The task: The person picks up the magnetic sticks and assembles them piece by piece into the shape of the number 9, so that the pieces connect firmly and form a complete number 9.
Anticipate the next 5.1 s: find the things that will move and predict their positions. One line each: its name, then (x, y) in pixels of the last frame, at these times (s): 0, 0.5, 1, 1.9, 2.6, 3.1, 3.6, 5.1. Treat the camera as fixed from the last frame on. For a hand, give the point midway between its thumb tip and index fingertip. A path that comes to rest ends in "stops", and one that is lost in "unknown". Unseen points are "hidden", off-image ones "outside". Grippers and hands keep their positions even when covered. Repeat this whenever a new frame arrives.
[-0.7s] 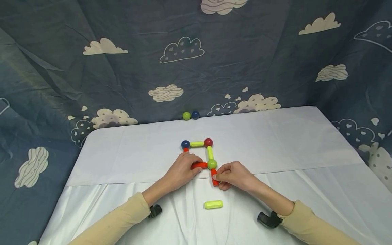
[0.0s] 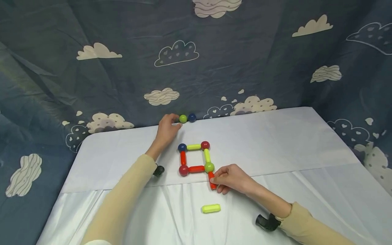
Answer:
green magnetic ball: (183, 118) (184, 119) (183, 118) (205, 169) (213, 195) stops
left hand: (186, 121) (190, 119) (190, 119) (213, 169) (219, 194) (220, 194) (220, 194) (216, 209)
right hand: (217, 181) (218, 181) (218, 181) (218, 181) (218, 180) (218, 180) (218, 180) (219, 194)

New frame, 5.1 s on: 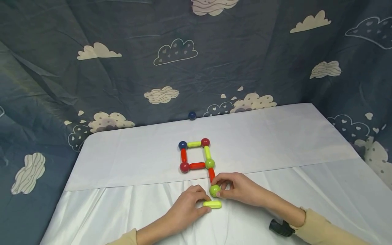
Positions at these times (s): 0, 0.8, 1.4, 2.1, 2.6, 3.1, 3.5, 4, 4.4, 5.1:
yellow-green magnetic stick: (212, 204) (201, 193) stops
blue magnetic ball: (192, 116) (192, 116) (192, 116) (192, 116) (192, 116) (193, 115) (189, 112) (179, 134) (178, 173) (184, 195)
left hand: (216, 205) (205, 194) (205, 193) (196, 145) (194, 114) (200, 117) (196, 114) (187, 136) (186, 175) (191, 195)

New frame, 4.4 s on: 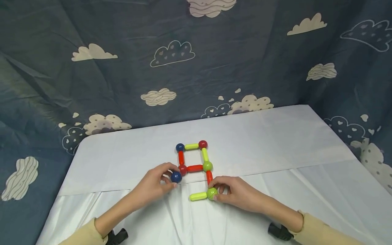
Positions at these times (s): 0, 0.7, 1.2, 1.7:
blue magnetic ball: (176, 177) (181, 199) stops
left hand: (184, 178) (189, 198) stops
right hand: (216, 193) (216, 193) (211, 190) (204, 198)

